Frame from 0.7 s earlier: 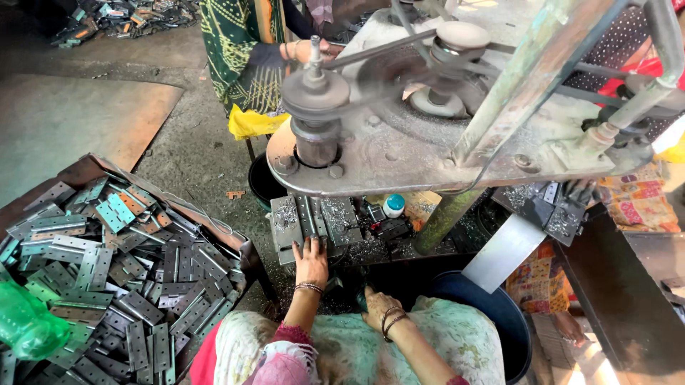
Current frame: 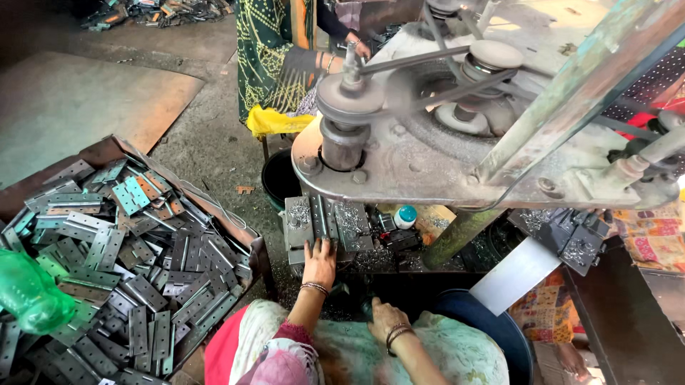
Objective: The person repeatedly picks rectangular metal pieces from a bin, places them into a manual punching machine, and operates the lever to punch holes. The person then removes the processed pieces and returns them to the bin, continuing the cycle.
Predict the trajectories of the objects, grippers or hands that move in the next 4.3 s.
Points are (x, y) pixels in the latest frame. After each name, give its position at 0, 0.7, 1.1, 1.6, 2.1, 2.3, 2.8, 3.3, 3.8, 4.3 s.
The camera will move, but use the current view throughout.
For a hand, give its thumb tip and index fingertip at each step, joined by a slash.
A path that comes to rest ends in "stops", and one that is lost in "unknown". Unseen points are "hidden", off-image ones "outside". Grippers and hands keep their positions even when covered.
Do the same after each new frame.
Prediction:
steel hinge with holes: (323, 221) (324, 220) (323, 217) (325, 216) (327, 212) (325, 212) (324, 220) (335, 255) (359, 245) (330, 251)
black machine lever: (368, 306) (372, 309) (373, 325) (374, 326) (376, 315) (374, 324) (373, 313) (373, 309) (373, 303) hidden
left hand: (330, 260)/(333, 242) (327, 251)/(324, 245) (325, 246)/(322, 240) (325, 232)/(322, 223) (326, 224)/(323, 223) (326, 225)/(322, 222) (326, 244)/(322, 238) (330, 276)/(331, 262) (333, 260)/(334, 246) (334, 268)/(328, 256)
right hand: (370, 327)/(378, 308) (373, 330)/(381, 310) (375, 340)/(378, 314) (376, 338)/(377, 312) (376, 335)/(385, 316) (377, 341)/(378, 315) (373, 330)/(382, 312) (370, 321)/(379, 301) (370, 250)/(377, 239) (349, 270)/(335, 250)

